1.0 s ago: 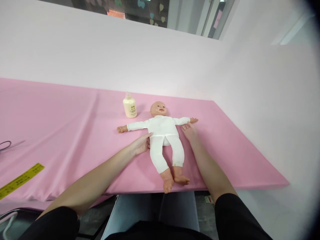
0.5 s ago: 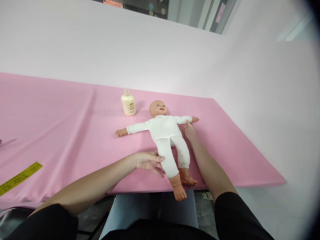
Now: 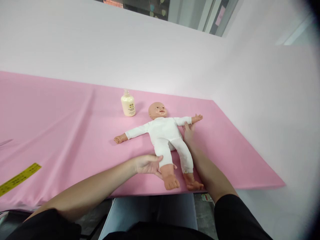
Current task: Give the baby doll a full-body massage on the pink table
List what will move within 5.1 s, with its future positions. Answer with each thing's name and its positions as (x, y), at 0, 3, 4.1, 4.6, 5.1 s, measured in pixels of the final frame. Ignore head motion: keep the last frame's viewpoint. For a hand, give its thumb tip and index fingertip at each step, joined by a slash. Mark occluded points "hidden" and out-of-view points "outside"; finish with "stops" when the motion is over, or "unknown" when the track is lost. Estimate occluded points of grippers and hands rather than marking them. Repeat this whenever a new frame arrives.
left hand: (162, 156)/(171, 166) (147, 170)/(156, 167) (148, 161)/(159, 165) (155, 167)/(159, 168) (153, 130)/(160, 137)
right hand: (185, 121)/(196, 115) (188, 123)/(194, 119) (184, 120)/(192, 113) (189, 123)/(195, 119) (175, 127)/(178, 120)

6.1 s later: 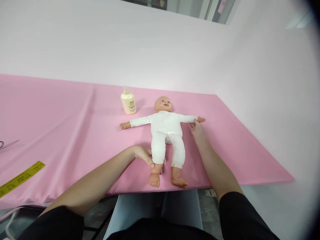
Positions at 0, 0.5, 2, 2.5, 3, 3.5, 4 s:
left hand: (151, 171)/(165, 167) (143, 134)/(152, 145) (136, 146)/(148, 155) (152, 127)/(158, 137) (145, 157)/(157, 161) (159, 145)/(159, 154) (151, 131)/(158, 139)
right hand: (193, 119)/(195, 116) (190, 116)/(196, 109) (192, 116)/(196, 111) (171, 126)/(171, 121) (185, 117)/(188, 112) (192, 116)/(191, 116) (174, 126)/(173, 120)

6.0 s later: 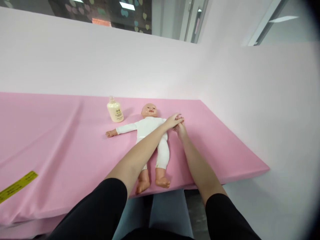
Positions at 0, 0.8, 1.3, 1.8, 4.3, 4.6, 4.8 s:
right hand: (175, 118)/(174, 119) (182, 116)/(174, 120) (182, 117)/(172, 121) (177, 118)/(174, 122) (184, 116)/(173, 116) (177, 117)/(173, 119) (173, 120)/(174, 120)

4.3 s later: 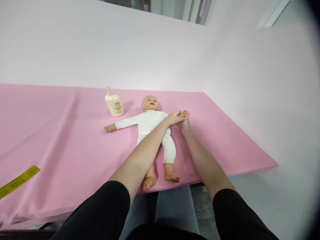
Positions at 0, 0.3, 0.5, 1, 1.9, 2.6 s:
right hand: (189, 109)/(177, 110) (182, 110)/(177, 112) (177, 113)/(177, 114) (189, 109)/(177, 114) (182, 109)/(179, 116) (189, 109)/(178, 114)

